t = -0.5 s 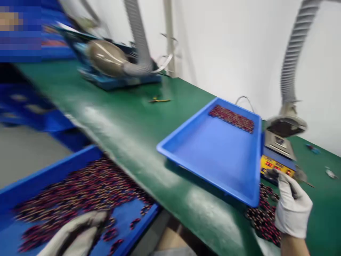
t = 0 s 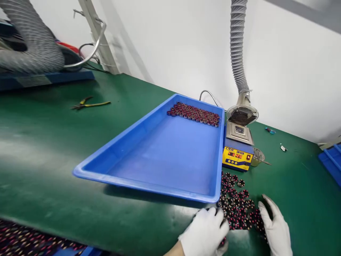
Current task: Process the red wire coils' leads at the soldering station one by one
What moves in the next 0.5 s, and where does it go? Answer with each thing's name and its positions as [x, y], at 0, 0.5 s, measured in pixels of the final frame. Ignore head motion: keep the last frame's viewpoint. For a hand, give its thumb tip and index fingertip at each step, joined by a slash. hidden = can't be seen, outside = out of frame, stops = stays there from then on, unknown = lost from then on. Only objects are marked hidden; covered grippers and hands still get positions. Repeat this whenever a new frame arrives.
left hand: [225, 245]/[223, 229] [230, 240]/[226, 206]
right hand: [261, 203]/[262, 196] [266, 184]/[261, 181]

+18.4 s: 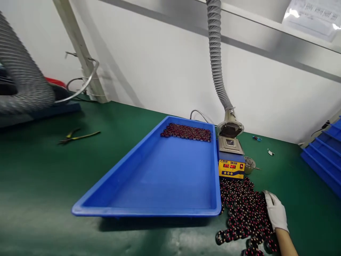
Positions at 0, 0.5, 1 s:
right hand: [265, 193]/[263, 192] [266, 193]/[263, 193] [257, 230]/[257, 210]

